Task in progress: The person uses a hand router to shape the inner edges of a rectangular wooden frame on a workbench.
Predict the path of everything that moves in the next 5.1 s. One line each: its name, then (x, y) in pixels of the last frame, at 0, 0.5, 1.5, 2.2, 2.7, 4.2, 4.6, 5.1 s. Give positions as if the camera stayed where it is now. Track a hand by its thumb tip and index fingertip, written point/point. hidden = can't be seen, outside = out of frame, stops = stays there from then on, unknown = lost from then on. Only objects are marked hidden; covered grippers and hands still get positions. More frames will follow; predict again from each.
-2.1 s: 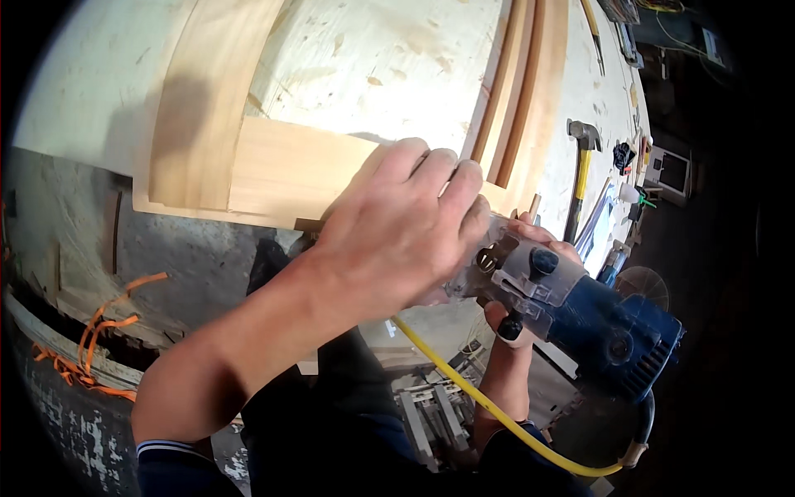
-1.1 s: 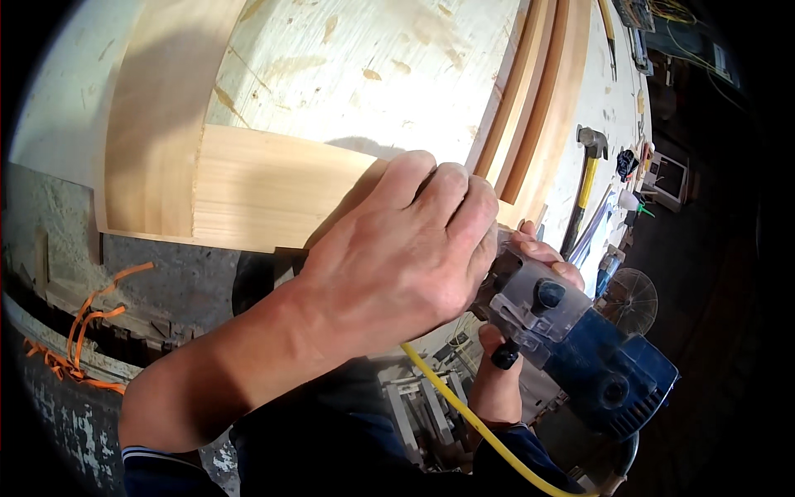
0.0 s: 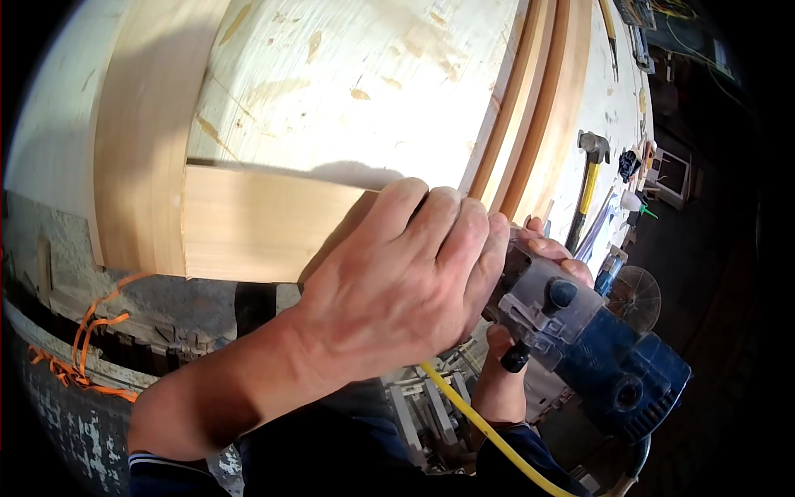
blue hand router with yellow cord: (586, 340) (594, 321) (605, 301) (611, 292) (616, 285) (690, 162) (668, 50) (662, 44)
left hand: (455, 260)/(475, 221) (457, 283)/(483, 209) (459, 284)/(492, 209) (470, 278)/(495, 209) (477, 273)/(499, 206) (462, 174)/(510, 75) (535, 12)/outside (553, 14)/outside
right hand: (506, 330)/(562, 266) (501, 324)/(569, 251) (507, 304)/(576, 229) (513, 297)/(582, 221) (515, 294)/(585, 213) (634, 138)/(668, 101) (609, 8)/(621, 5) (596, 10)/(622, 6)

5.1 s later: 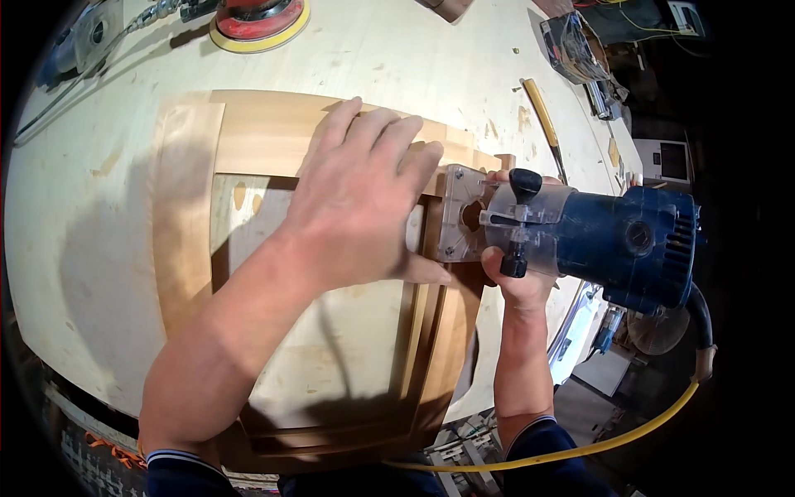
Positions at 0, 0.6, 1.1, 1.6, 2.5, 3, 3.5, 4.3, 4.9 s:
blue hand router with yellow cord: (571, 232) (556, 232) (557, 232) (554, 228) (551, 220) (556, 206) (553, 193) (552, 182) (550, 174)
left hand: (434, 265)/(427, 143) (431, 243)/(418, 169) (423, 232)/(408, 182) (414, 187)/(408, 179) (401, 192)/(404, 180) (414, 227)/(417, 150) (423, 216)/(414, 149) (425, 208)/(418, 144) (424, 204)/(420, 140)
right hand: (475, 249)/(532, 176) (467, 248)/(522, 177) (464, 246)/(518, 175) (458, 244)/(518, 173) (453, 243)/(512, 162) (457, 228)/(517, 157) (453, 213)/(510, 145) (460, 200)/(508, 141) (457, 192)/(508, 131)

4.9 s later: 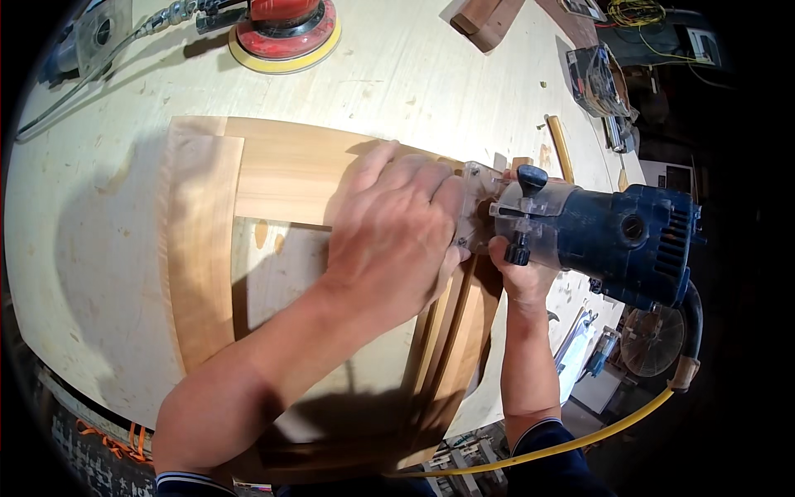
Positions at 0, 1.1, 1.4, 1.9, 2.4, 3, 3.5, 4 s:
blue hand router with yellow cord: (571, 229) (576, 211) (578, 206) (573, 193) (638, 290) (597, 435) (587, 405) outside
rectangular light wooden frame: (333, 317) (333, 317) (333, 317) (333, 317) (333, 317) (314, 308) (198, 370) (112, 297)
left hand: (448, 247)/(451, 185) (456, 233)/(450, 187) (456, 227)/(452, 187) (454, 219)/(449, 194) (429, 216)/(430, 180) (429, 384)/(400, 344) (309, 464)/(246, 423) (222, 370)/(181, 349)
right hand: (482, 239)/(536, 179) (485, 223)/(526, 174) (485, 217)/(524, 171) (495, 203)/(526, 149) (570, 289)/(603, 240) (558, 439)/(598, 397) (584, 377)/(570, 370) outside/(592, 486)

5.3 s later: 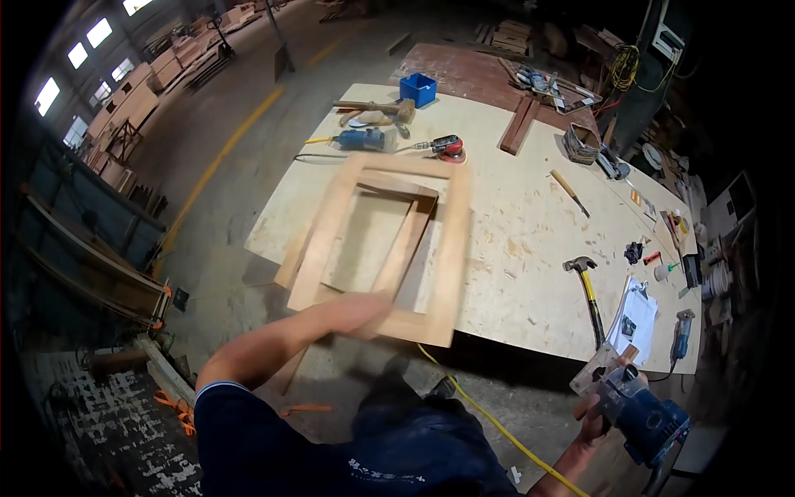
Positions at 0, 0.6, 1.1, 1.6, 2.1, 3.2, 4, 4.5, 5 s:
blue hand router with yellow cord: (631, 404) (591, 431) (597, 432) (632, 384) (625, 341) (555, 349) (549, 341) stops
rectangular light wooden frame: (360, 248) (360, 248) (431, 253) (476, 250) (478, 248) (469, 274) stops
rectangular light wooden frame: (383, 246) (354, 237) (432, 256) (485, 254) (481, 255) (478, 276) stops
left hand: (375, 335)/(386, 313) (325, 306)/(341, 296) (409, 325)/(430, 311) (470, 328)/(490, 305) (464, 331)/(484, 307) (492, 327)/(509, 311) (497, 324)/(503, 318) stops
right hand: (593, 392)/(630, 363) (541, 404)/(606, 382) (547, 403)/(609, 386) (590, 377)/(626, 353) (584, 336)/(612, 313) (513, 359)/(541, 327) (514, 356)/(544, 323) (511, 359)/(538, 325) (512, 357)/(537, 324)

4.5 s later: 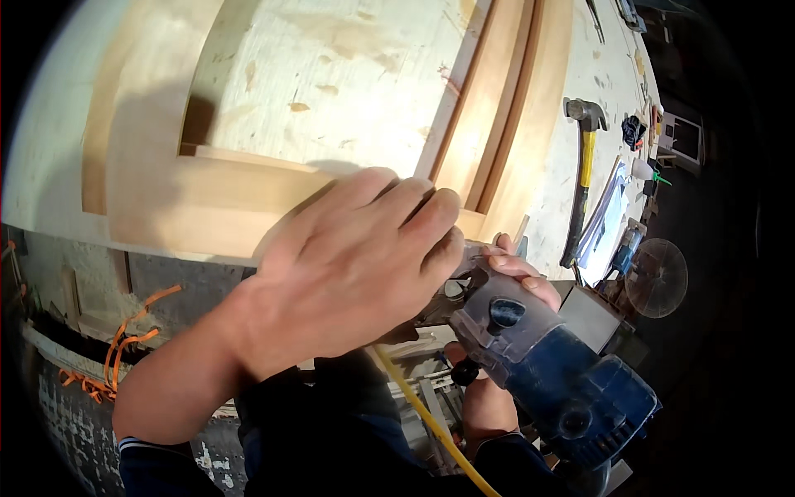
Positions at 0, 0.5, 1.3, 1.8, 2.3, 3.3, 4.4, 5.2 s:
blue hand router with yellow cord: (542, 360) (542, 358) (563, 339) (573, 327) (579, 310) (581, 293) (685, 295) (687, 105)
left hand: (407, 262)/(427, 237) (414, 259)/(437, 224) (424, 272)/(458, 216) (433, 262)/(461, 219) (418, 286)/(439, 247) (435, 291)/(424, 278) (399, 284)/(408, 268) (486, 3)/outside
right hand: (437, 344)/(523, 282) (439, 336)/(520, 277) (445, 336)/(538, 262) (501, 287)/(539, 255) (498, 288)/(547, 238) (465, 298)/(552, 217) (580, 314)/(669, 207) (623, 70)/(656, 49)

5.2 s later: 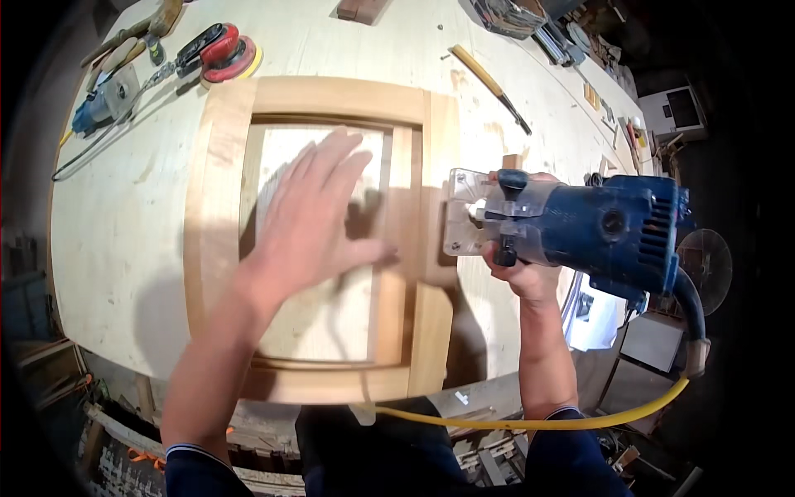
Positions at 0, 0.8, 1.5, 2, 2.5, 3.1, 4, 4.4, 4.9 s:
blue hand router with yellow cord: (565, 226) (498, 123) (492, 120) (490, 112) (490, 108) (492, 104) (493, 89) (493, 82) (489, 77)
left hand: (374, 240)/(364, 153) (401, 176)/(382, 98) (395, 168)/(388, 101) (395, 164)/(384, 102) (395, 157)/(385, 101) (397, 150)/(388, 97) (399, 136)/(387, 98) (397, 131)/(386, 97) (396, 126)/(384, 96)
right hand: (479, 247)/(527, 180) (429, 155)/(460, 108) (423, 151)/(459, 107) (421, 141)/(454, 100) (420, 138)/(456, 98) (425, 132)/(456, 93) (427, 116)/(454, 83) (426, 112)/(455, 79) (425, 103)/(451, 74)

